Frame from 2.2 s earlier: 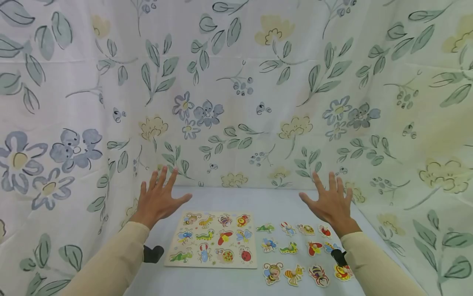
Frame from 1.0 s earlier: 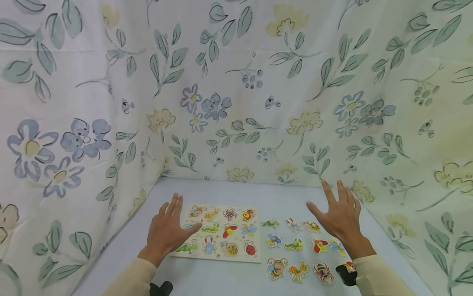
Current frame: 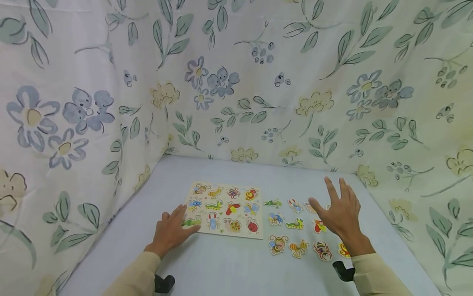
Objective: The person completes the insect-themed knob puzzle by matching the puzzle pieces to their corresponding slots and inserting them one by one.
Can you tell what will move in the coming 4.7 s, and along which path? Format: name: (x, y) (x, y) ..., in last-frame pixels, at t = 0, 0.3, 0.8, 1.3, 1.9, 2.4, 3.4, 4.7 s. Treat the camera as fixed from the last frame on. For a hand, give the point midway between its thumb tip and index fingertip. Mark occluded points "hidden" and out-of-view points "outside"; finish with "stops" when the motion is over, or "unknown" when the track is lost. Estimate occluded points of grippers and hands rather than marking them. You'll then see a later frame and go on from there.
bee puzzle piece: (278, 245) (278, 245) (278, 245) (278, 245) (278, 245) (278, 245) (275, 244) (246, 190)
right hand: (320, 190) (315, 195) (308, 204) (298, 209) (285, 224) (276, 241) (274, 243) (245, 187)

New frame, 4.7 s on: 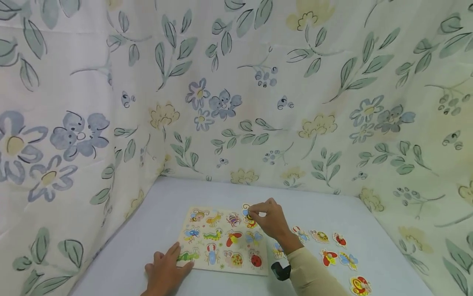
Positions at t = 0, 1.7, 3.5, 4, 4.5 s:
bee puzzle piece: (249, 216) (196, 217) stops
right hand: (249, 213) (196, 214) (194, 218) (197, 207) (222, 199)

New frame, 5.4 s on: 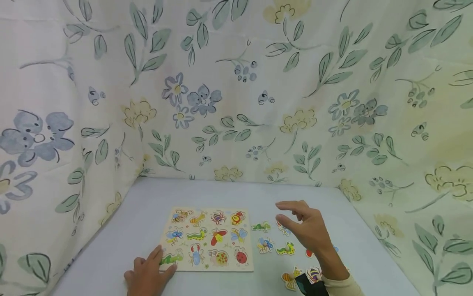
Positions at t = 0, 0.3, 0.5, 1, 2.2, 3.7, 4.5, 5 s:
orange ant puzzle piece: (291, 279) (291, 279) (291, 279) (291, 279) (280, 245) (204, 208) (196, 220) (195, 219)
right hand: (277, 213) (288, 236) (291, 253) (292, 279) (278, 243) (202, 205) (194, 220) (193, 220)

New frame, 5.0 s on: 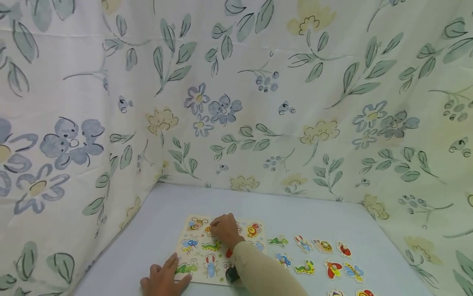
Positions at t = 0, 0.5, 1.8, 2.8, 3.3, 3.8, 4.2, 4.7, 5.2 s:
striped spider puzzle piece: (336, 294) (336, 294) (336, 294) (336, 294) (336, 294) outside outside (331, 281) (305, 248)
right hand: (210, 229) (210, 230) (242, 223) (328, 259) (339, 282) outside outside (329, 279) (305, 247)

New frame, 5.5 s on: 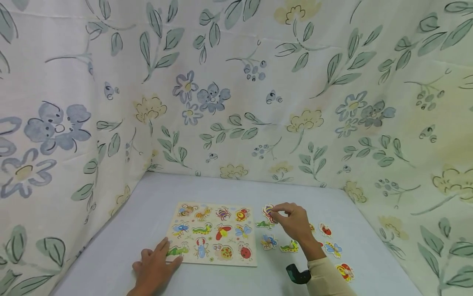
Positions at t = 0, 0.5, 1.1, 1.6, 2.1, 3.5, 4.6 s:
striped spider puzzle piece: (271, 214) (239, 201) (223, 211) stops
right hand: (270, 213) (237, 200) (222, 207) (221, 214) (220, 214) (277, 199) (345, 242)

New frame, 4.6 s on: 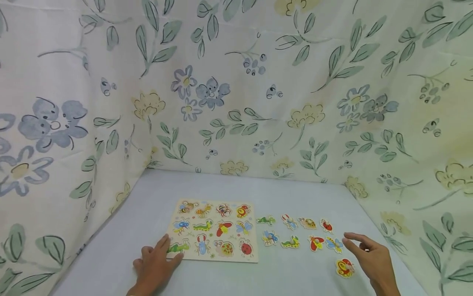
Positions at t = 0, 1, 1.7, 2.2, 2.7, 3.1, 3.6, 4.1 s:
yellow and red snail puzzle piece: (344, 267) (344, 268) (344, 259) (341, 235) (318, 216) (300, 207) (274, 199) (254, 195)
right hand: (346, 238) (346, 268) (351, 258) (346, 234) (323, 215) (304, 206) (276, 198) (256, 192)

